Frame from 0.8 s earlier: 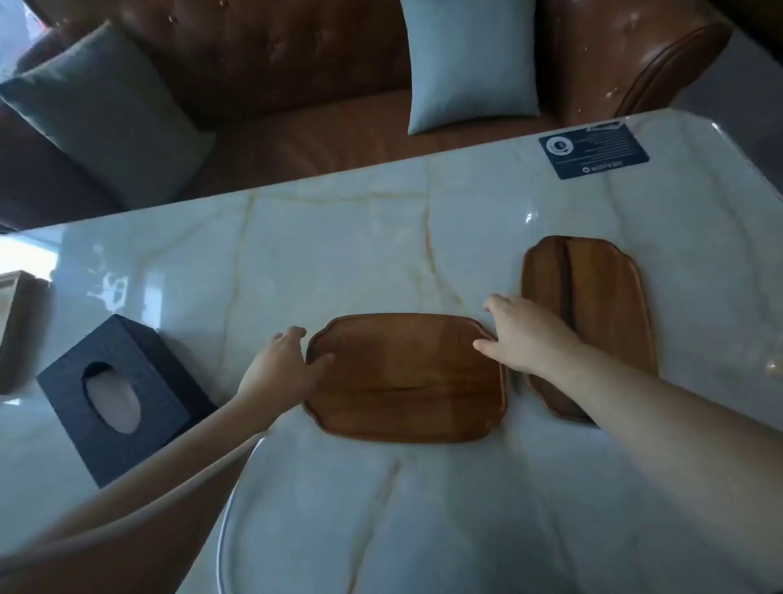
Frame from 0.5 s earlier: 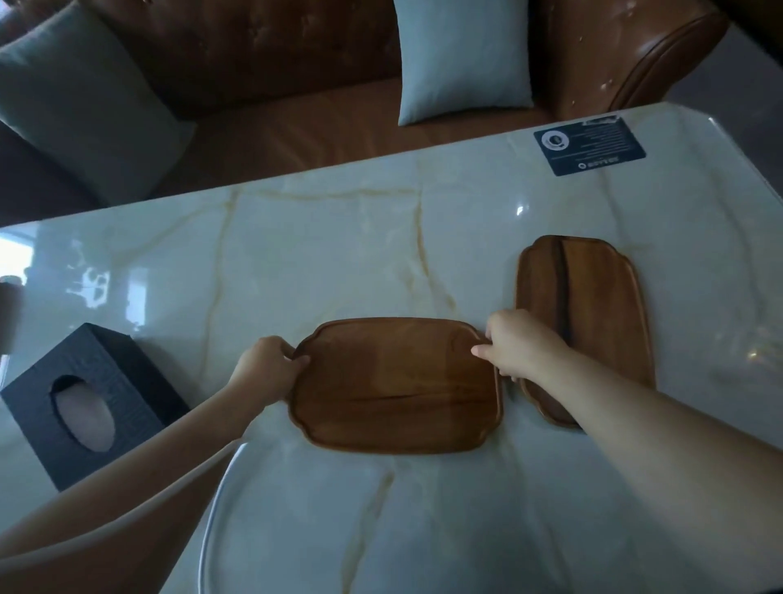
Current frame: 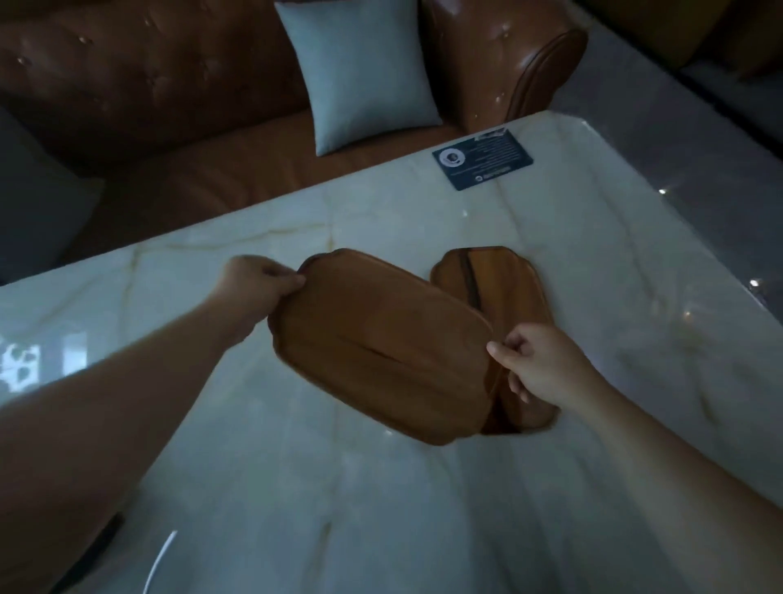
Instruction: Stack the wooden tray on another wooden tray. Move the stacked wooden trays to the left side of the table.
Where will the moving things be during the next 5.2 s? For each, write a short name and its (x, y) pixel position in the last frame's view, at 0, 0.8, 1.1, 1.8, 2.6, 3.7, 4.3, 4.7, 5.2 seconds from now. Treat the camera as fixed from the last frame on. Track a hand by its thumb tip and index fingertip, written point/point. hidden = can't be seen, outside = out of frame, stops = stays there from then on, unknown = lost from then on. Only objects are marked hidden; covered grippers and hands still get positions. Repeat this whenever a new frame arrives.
brown wooden tray with scalloped corners: (385, 347) (502, 333) (497, 342) (497, 342) (506, 332) (25, 385) outside outside outside
left hand: (307, 280)/(299, 282) (493, 232)/(485, 231) (488, 241)/(481, 242) (494, 239)/(482, 237) (441, 251)/(431, 261) outside outside outside outside
right hand: (488, 343)/(503, 358) (554, 405)/(572, 435) (552, 409)/(571, 438) (538, 431)/(541, 463) (586, 389)/(584, 404) (194, 312)/(217, 321) outside outside outside

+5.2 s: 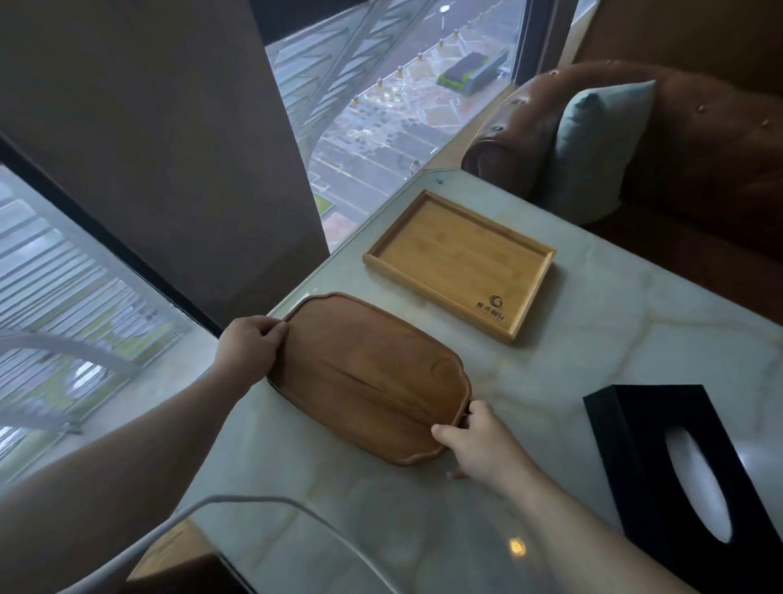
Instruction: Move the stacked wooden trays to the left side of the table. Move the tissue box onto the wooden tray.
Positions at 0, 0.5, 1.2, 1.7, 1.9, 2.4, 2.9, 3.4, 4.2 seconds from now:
brown wooden tray with scalloped corners: (368, 377) (368, 379) (346, 391) stops
black tissue box: (688, 487) (688, 487) (688, 487) (688, 487) (683, 481) (673, 478) (630, 401) (506, 274) (466, 258)
left hand: (284, 321)/(293, 329) (299, 346)/(280, 336) (650, 441)/(653, 358) (648, 475)/(727, 404) (639, 467)/(740, 409) (630, 456)/(742, 437) (609, 428)/(628, 332) (478, 299)/(509, 213) (439, 277)/(475, 208)
right hand: (431, 425)/(449, 419) (431, 446)/(454, 412) (719, 502)/(749, 413) (715, 550)/outside (675, 556)/(762, 503) (653, 560)/(737, 503) (688, 492)/(688, 377) (539, 330)/(541, 245) (493, 299)/(496, 229)

